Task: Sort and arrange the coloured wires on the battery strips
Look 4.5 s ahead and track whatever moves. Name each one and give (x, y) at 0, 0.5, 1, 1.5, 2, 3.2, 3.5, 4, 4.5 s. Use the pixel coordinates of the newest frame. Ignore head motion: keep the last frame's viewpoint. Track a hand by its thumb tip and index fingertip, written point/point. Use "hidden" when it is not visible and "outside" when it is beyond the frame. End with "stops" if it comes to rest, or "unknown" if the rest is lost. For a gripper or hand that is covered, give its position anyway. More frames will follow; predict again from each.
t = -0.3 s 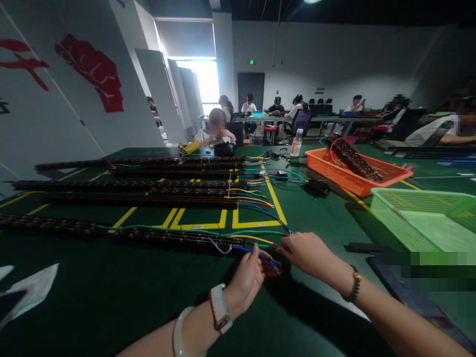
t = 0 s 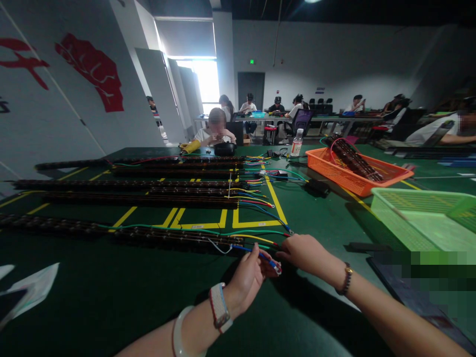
blue wire with ring terminal: (259, 255) (252, 251) (255, 250) (253, 253) (256, 254) (244, 246) (243, 246) (242, 248) (246, 249)
short green wire with yellow-sleeved terminal: (264, 247) (264, 248) (264, 248) (264, 248) (264, 248) (248, 243) (246, 243) (244, 245) (262, 248)
yellow wire with red-sleeved terminal: (254, 238) (254, 238) (254, 238) (254, 238) (254, 238) (247, 237) stops
long green wire with red-sleeved terminal: (257, 232) (257, 232) (257, 232) (257, 232) (252, 230) (239, 235) (237, 236) (235, 239) (239, 240)
left hand: (256, 241)/(269, 256) (257, 242)/(267, 255) (280, 259)/(288, 281) (287, 267)/(290, 291) (289, 270)/(291, 293) (261, 242)/(284, 256) (258, 242)/(265, 246) stops
right hand: (280, 253)/(289, 255) (272, 266)/(286, 269) (276, 257)/(282, 262) (281, 265)/(284, 273) (269, 235)/(266, 232) (263, 246)/(264, 249) (264, 250)/(257, 243) (267, 256)/(256, 247) (273, 251)/(278, 250)

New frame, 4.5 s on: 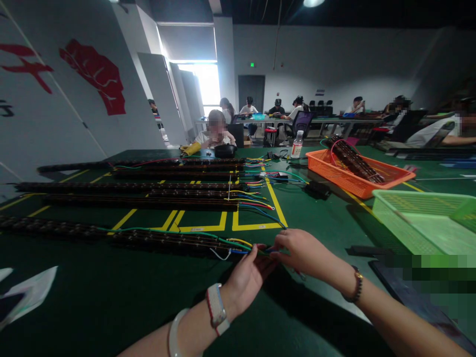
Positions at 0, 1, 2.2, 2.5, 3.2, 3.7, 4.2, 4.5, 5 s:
blue wire with ring terminal: (245, 252) (243, 252) (249, 252) (245, 252) (249, 252) (248, 252) (247, 253) (248, 252) (257, 256)
short green wire with yellow-sleeved terminal: (262, 251) (264, 253) (268, 253) (266, 254) (269, 257) (270, 257) (266, 253) (268, 255) (267, 247)
yellow wire with red-sleeved terminal: (245, 242) (244, 243) (258, 246) (259, 246) (254, 236) (255, 240) stops
long green wire with red-sleeved terminal: (238, 243) (249, 244) (252, 233) stops
left hand: (259, 245)/(265, 246) (258, 243)/(267, 246) (254, 241)/(267, 239) (254, 241)/(268, 238) (259, 244)/(269, 250) (256, 243)/(272, 249) (257, 243)/(270, 248) (256, 242)/(270, 248) (258, 245)/(271, 257)
right hand: (273, 255)/(278, 253) (280, 260)/(284, 262) (271, 232)/(270, 231) (276, 250)/(278, 252) (274, 239)/(283, 244) (305, 212)/(296, 225) (274, 262)/(283, 261) (285, 273)/(292, 270) (285, 247)/(295, 252)

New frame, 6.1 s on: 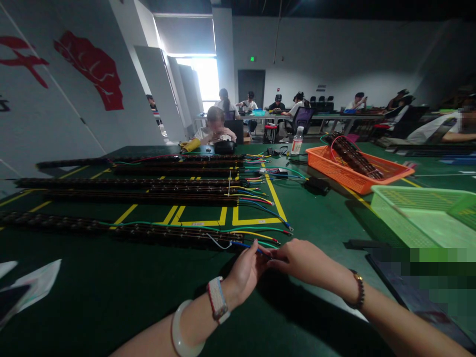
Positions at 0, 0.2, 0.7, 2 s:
left hand: (258, 239)/(267, 251) (260, 241)/(271, 249) (273, 250)/(286, 278) (278, 250)/(287, 291)
right hand: (272, 263)/(280, 268) (273, 256)/(280, 261) (275, 258)/(281, 265) (279, 226)/(284, 237)

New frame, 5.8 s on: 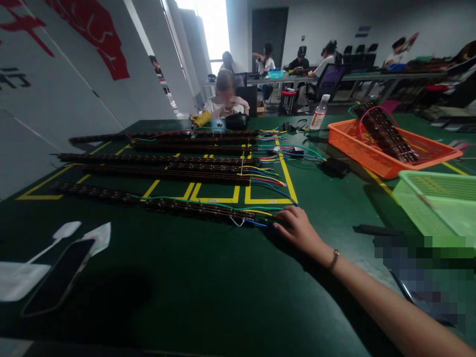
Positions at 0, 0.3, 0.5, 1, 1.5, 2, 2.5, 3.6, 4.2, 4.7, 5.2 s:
blue wire with ring terminal: (256, 223) (256, 223) (256, 223) (255, 223) (251, 222) (252, 223) (259, 222) (249, 217) stops
short green wire with yellow-sleeved terminal: (263, 218) (263, 218) (263, 218) (257, 220) (250, 219) (266, 225) (273, 226) (269, 223) (269, 221) (264, 217) (265, 217)
yellow wire with red-sleeved terminal: (259, 211) (259, 211) (259, 211) (256, 213) (250, 214) (250, 216) (256, 217) (256, 217) (256, 216) (257, 215) (260, 212)
long green wire with red-sleeved terminal: (259, 207) (259, 207) (250, 208) (248, 211) (243, 213) (244, 214) (252, 214) (262, 203) stops
right hand: (277, 226)/(276, 219) (261, 228)/(260, 213) (261, 227)/(260, 211) (268, 224)/(275, 228) (270, 226)/(265, 222) (283, 230)/(278, 226) (291, 245)/(294, 248) (287, 209)/(288, 212) (284, 238)/(294, 241) (275, 235)/(277, 232) (281, 226)/(282, 228)

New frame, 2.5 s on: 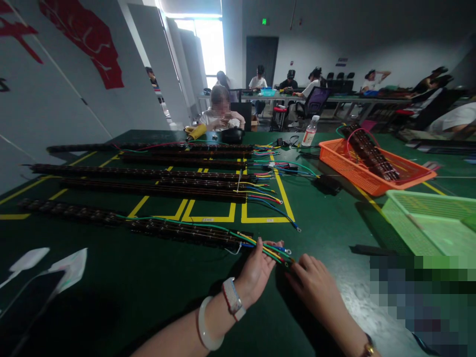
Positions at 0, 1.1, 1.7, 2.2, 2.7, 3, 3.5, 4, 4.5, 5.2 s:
blue wire with ring terminal: (257, 246) (247, 240) (245, 240) (244, 239) (245, 240) (251, 241) (251, 241) (251, 241) (250, 240) (258, 244)
short green wire with yellow-sleeved terminal: (273, 251) (269, 248) (268, 246) (264, 242) (265, 242) (271, 246) (272, 246) (272, 245) (270, 244) (269, 239)
yellow wire with red-sleeved terminal: (254, 241) (255, 241) (255, 240) (256, 240) (260, 236) (261, 232) stops
long green wire with red-sleeved terminal: (251, 238) (260, 224) stops
left hand: (259, 238)/(272, 244) (254, 232)/(262, 239) (253, 232)/(263, 239) (255, 232)/(264, 238) (254, 232)/(265, 236) (255, 233)/(264, 238) (257, 234)/(265, 239) (259, 235)/(264, 238) (257, 233)/(264, 237) (257, 234)/(267, 244)
right hand: (291, 272)/(294, 274) (285, 230)/(286, 233) (285, 265)/(295, 267) (275, 260)/(276, 257) (281, 250)/(282, 253) (282, 238)/(284, 244) (282, 232)/(284, 245) (283, 242)/(286, 251) (283, 255)/(289, 262) (285, 245)/(292, 253)

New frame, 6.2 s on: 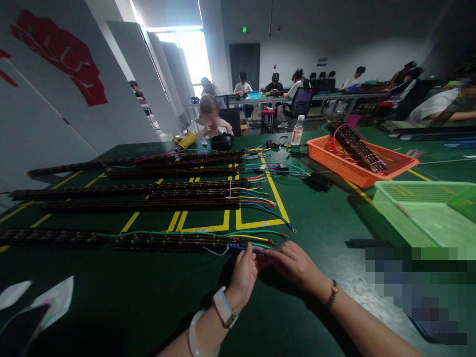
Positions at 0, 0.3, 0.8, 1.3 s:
left hand: (253, 241)/(261, 248) (268, 251)/(277, 273) (277, 259)/(278, 288) (277, 261)/(277, 290)

